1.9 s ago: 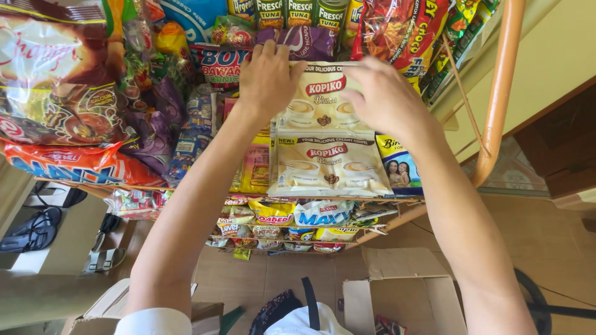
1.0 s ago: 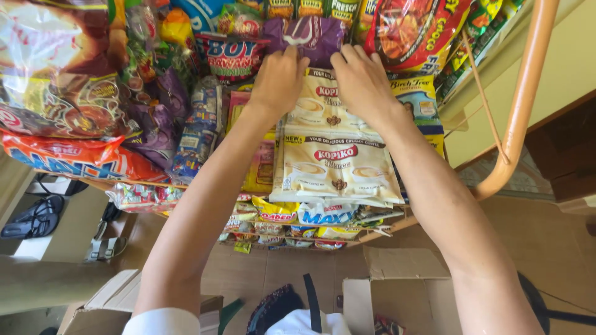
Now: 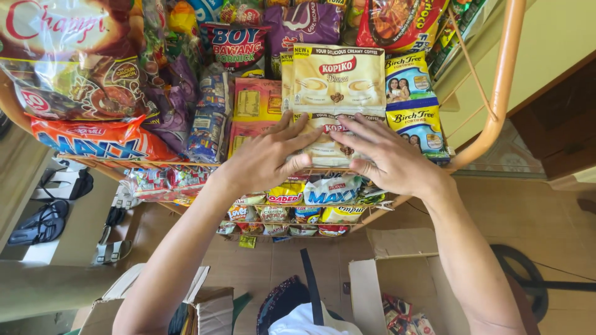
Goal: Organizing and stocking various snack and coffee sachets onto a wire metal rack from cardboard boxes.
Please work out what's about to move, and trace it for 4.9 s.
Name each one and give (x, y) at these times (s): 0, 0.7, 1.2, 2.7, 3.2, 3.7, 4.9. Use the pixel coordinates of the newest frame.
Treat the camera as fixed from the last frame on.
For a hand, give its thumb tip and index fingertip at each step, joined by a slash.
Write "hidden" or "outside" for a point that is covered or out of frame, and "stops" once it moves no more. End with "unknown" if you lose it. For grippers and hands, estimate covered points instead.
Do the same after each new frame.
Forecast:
cream Kopiko Blanca coffee sachet strip: (337, 110) (333, 102) (330, 99) (344, 101) (351, 100) (338, 97) (338, 97)
left hand: (312, 162)/(319, 129) (345, 110)/(325, 64) (355, 85)/(351, 39) (366, 86)/(354, 47) (371, 85)/(362, 46) (297, 65)/(284, 61) (348, 84)/(343, 53)
right hand: (346, 169)/(333, 131) (345, 150)/(338, 121) (335, 154)/(330, 121) (312, 155)/(304, 141) (318, 151)/(308, 140) (365, 117)/(369, 95) (392, 97)/(411, 73)

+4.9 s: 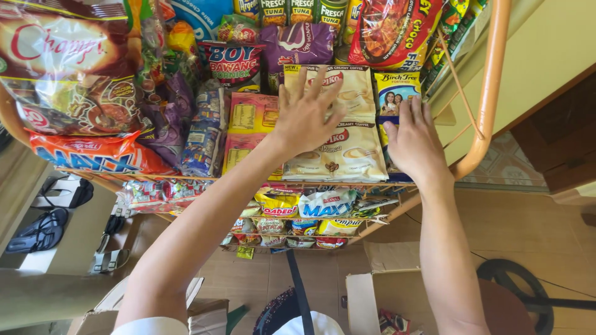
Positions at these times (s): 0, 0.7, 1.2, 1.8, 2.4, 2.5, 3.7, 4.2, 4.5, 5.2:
left hand: (344, 111)/(340, 81) (355, 111)/(346, 70) (135, 316)/(150, 283) outside outside outside outside outside outside outside
right hand: (387, 123)/(405, 101) (389, 118)/(405, 89) (175, 322)/(161, 316) outside outside outside outside outside outside outside

